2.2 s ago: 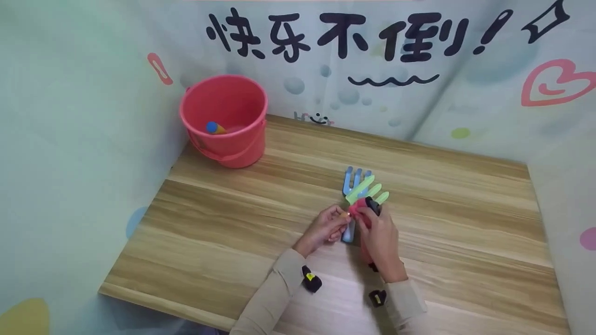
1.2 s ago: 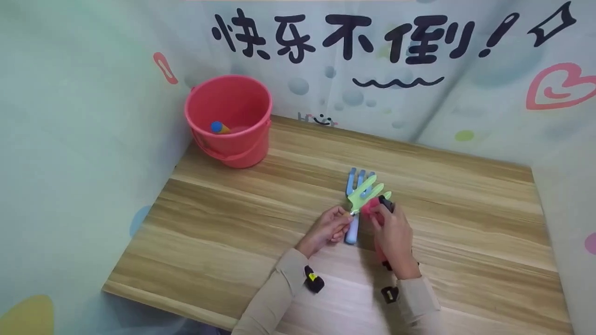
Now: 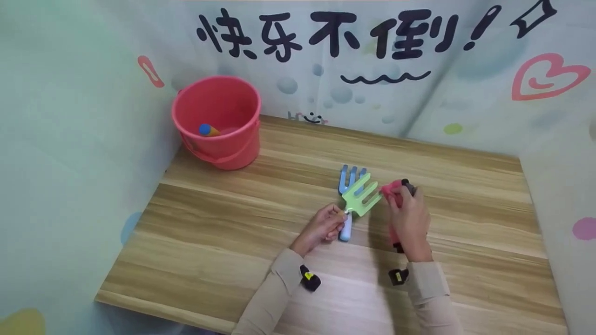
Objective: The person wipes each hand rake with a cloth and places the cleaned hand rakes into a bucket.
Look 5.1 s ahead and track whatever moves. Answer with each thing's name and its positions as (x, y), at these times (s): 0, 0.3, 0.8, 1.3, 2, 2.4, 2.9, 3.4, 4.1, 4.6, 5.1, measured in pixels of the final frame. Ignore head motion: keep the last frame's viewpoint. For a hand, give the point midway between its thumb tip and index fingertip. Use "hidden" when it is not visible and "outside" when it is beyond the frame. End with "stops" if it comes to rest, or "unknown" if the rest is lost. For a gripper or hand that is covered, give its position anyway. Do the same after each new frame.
pink cloth with black trim: (393, 195) (385, 195) (359, 204) (362, 201) (383, 189) (376, 195) (363, 204) (373, 195) (387, 188) (355, 195) (360, 191)
right hand: (389, 187) (377, 189) (354, 201) (359, 198) (379, 185) (369, 192) (359, 200) (369, 191) (381, 184) (353, 193) (359, 187)

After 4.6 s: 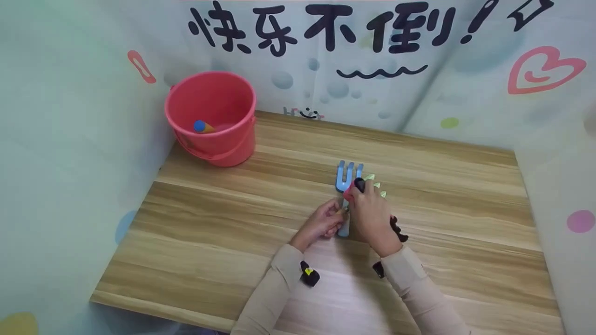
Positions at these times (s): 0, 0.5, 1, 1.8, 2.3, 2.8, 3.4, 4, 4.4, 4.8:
pink cloth with black trim: (352, 191) (358, 186) (379, 176) (353, 192) (372, 180) (378, 178) (343, 195) (348, 193) (353, 188) (363, 183)
right hand: (351, 189) (356, 183) (378, 171) (350, 188) (370, 178) (373, 174) (340, 196) (346, 192) (349, 188) (359, 183)

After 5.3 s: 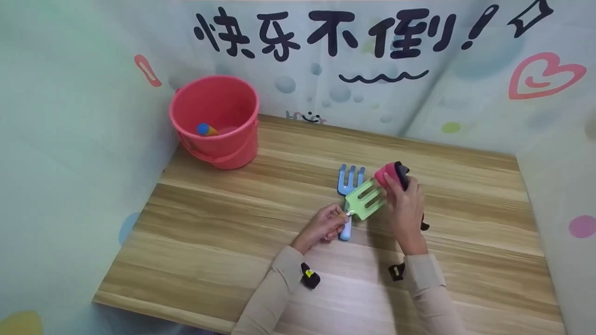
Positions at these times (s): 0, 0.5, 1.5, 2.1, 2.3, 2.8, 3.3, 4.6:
pink cloth with black trim: (389, 178) (354, 193) (356, 193) (375, 182) (380, 180) (394, 221) (372, 242) (395, 233)
right hand: (382, 176) (352, 194) (354, 193) (372, 182) (379, 178) (401, 191) (372, 212) (399, 208)

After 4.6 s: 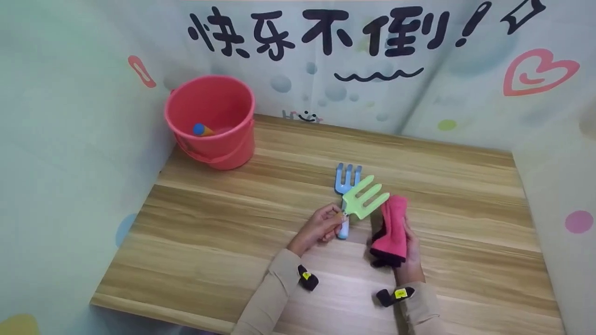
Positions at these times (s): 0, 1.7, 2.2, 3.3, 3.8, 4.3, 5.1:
pink cloth with black trim: (392, 231) (396, 230) (378, 239) (384, 240) (391, 231) (390, 231) (378, 240)
right hand: (396, 206) (396, 206) (375, 207) (385, 207) (393, 201) (390, 201) (372, 208)

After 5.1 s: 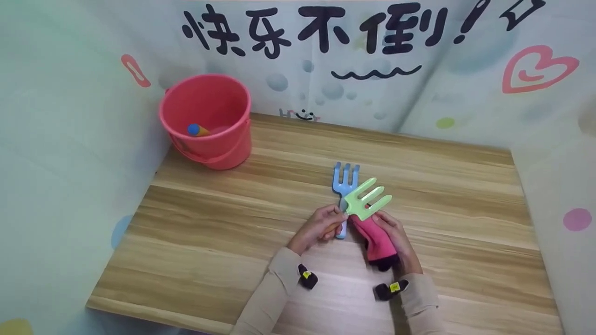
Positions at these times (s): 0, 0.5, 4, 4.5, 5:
green hand rake with wooden handle: (356, 206) (357, 210) (357, 211) (360, 216) (361, 220)
pink cloth with black trim: (376, 239) (385, 235) hidden hidden (388, 231)
right hand: (370, 207) (386, 204) unknown

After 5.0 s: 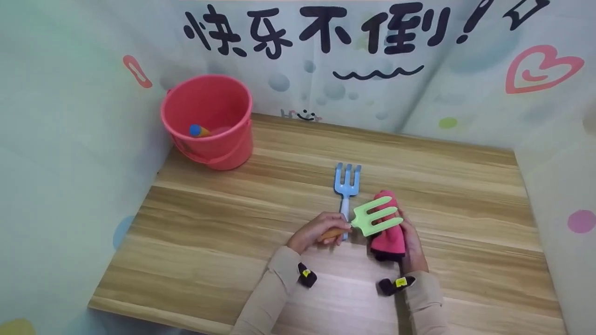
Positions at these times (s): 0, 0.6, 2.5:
pink cloth with black trim: (390, 233) (395, 224) (403, 228)

